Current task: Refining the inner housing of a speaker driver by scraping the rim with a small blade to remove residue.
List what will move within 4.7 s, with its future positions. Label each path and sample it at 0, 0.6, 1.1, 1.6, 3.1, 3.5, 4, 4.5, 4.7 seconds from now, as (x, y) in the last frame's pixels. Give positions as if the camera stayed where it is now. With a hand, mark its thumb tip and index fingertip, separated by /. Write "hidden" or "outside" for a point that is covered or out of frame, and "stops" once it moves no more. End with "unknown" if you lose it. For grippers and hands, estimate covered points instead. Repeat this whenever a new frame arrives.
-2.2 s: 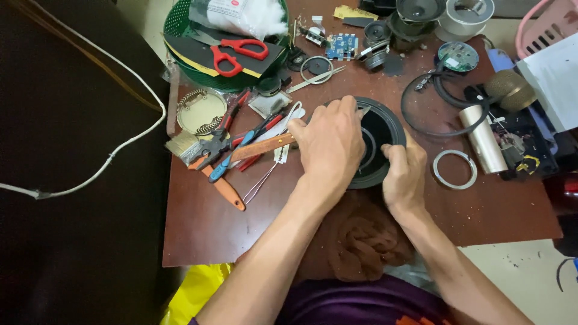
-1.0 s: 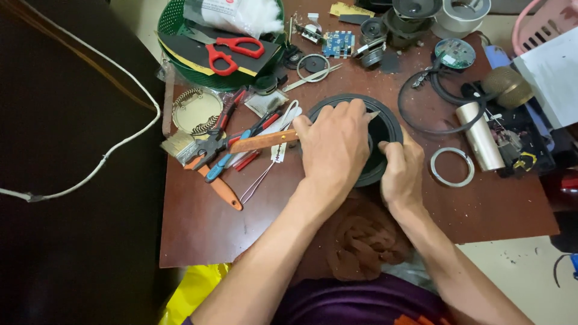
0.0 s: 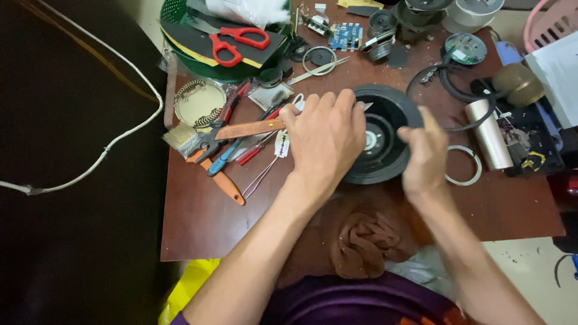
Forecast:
black round speaker frame: (375, 134) (375, 140) (378, 129) (383, 120) (382, 119) (366, 141) (366, 134) (365, 120) (362, 122)
wooden-handled knife: (291, 122) (300, 145) (284, 139) (263, 140) (273, 170) (278, 164) (270, 138) (254, 139) (256, 144)
left hand: (359, 104)/(348, 109) (361, 113)/(351, 121) (346, 121)/(337, 123) (326, 126)/(318, 134) (327, 129)/(318, 134) (332, 122)/(321, 127) (330, 118)/(322, 120) (317, 132)/(310, 137) (315, 127)/(311, 135)
right hand: (396, 131)/(393, 111) (438, 94)/(407, 102) (379, 138)/(397, 106) (432, 93)/(404, 86) (404, 139)/(405, 128) (393, 140)/(399, 131) (388, 111)/(378, 83) (389, 80)/(361, 64) (382, 85)/(355, 67)

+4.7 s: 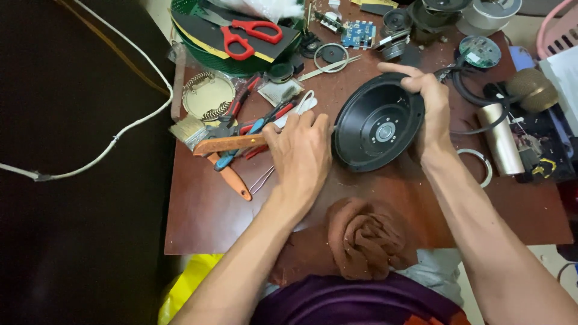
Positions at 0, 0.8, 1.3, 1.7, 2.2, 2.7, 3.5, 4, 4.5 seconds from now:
black round speaker frame: (379, 123) (378, 122) (379, 122) (395, 128) (402, 135) stops
wooden-handled knife: (268, 140) (266, 159) (266, 154) (240, 168) (235, 166) (242, 161) stops
thin metal tweezers: (263, 179) (263, 179) (263, 179) (268, 173) (274, 167) (280, 161) (304, 159) stops
left hand: (328, 126)/(323, 133) (319, 141)/(323, 147) (319, 142)/(325, 146) (288, 164)/(294, 149) (264, 136)/(273, 126) (289, 166)/(269, 149) (299, 170)/(297, 158) (307, 166)/(300, 163) (323, 154)/(326, 148)
right hand: (403, 85)/(375, 66) (414, 81)/(385, 67) (411, 80)/(379, 66) (442, 94)/(409, 82) (447, 105)/(428, 104) (450, 107)/(426, 104) stops

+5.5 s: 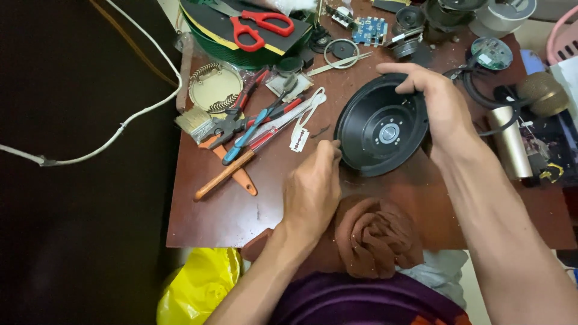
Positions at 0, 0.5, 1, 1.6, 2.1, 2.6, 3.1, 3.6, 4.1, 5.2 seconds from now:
black round speaker frame: (382, 125) (385, 120) (384, 123) (379, 123) (379, 123) (379, 127) (379, 122) (377, 108) (375, 106) (393, 102)
left hand: (334, 159)/(331, 162) (334, 144)/(333, 141) (333, 149)/(329, 153) (329, 140)/(325, 143) (329, 152)/(325, 154) (331, 159)/(328, 157) (328, 151)/(324, 153) (340, 158)/(340, 158) (330, 141)/(333, 140) (312, 150)/(306, 149)
right hand: (404, 88)/(376, 67) (415, 71)/(381, 68) (392, 84)/(423, 55) (416, 40)/(397, 102) (417, 40)/(386, 95) (421, 44)/(402, 102) (474, 69)/(431, 85) (382, 139)/(404, 95) (383, 136)/(395, 106) (412, 124)/(421, 103)

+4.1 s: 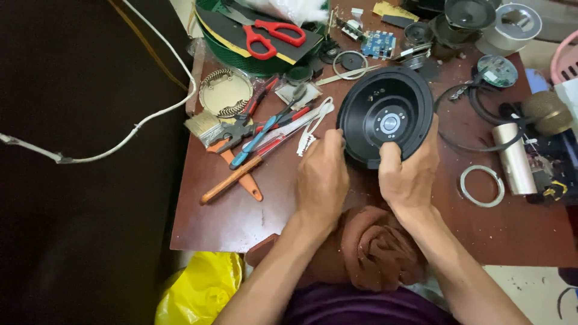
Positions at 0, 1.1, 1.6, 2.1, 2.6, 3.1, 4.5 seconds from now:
black round speaker frame: (386, 117) (402, 114) (410, 115) (407, 125) (407, 126) (403, 132) (392, 134)
double-edge razor blade: (306, 143) (306, 143) (306, 143) (306, 143) (306, 143) hidden (436, 129)
thin metal tweezers: hidden (310, 164) hidden hidden hidden hidden (287, 160)
left hand: (339, 150)/(342, 149) (321, 158)/(316, 156) (290, 161)/(292, 157) (308, 151)/(300, 150) (311, 155)/(300, 153) (309, 145)/(304, 144) (430, 133)/(428, 138)
right hand: (392, 147)/(405, 118) (421, 136)/(429, 116) (430, 137)/(440, 108) (436, 140)/(444, 136) (434, 140)/(444, 136) (439, 116)/(426, 114) (449, 126)/(428, 120)

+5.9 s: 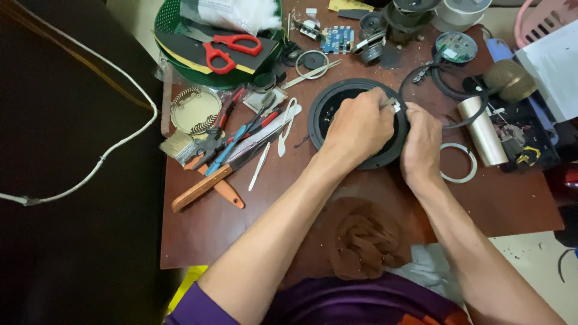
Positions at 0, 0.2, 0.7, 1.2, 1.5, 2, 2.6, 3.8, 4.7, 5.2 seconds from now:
right hand: (414, 109)/(392, 113) (414, 110)/(391, 120) (413, 111)/(392, 109) (412, 108)/(391, 109) (407, 104)/(388, 106) (404, 103)/(386, 108) stops

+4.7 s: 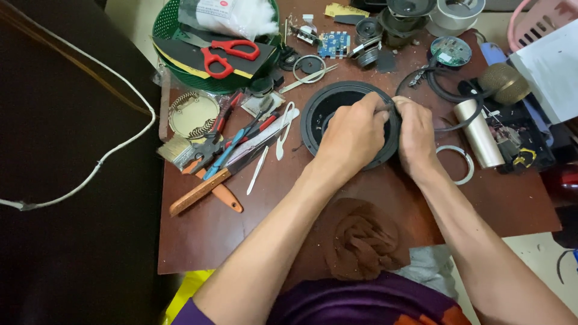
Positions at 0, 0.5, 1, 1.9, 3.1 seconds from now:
right hand: (400, 104)/(383, 114) (400, 103)/(381, 110) (400, 103)/(382, 117) (408, 107)/(393, 111) (395, 104)/(376, 98)

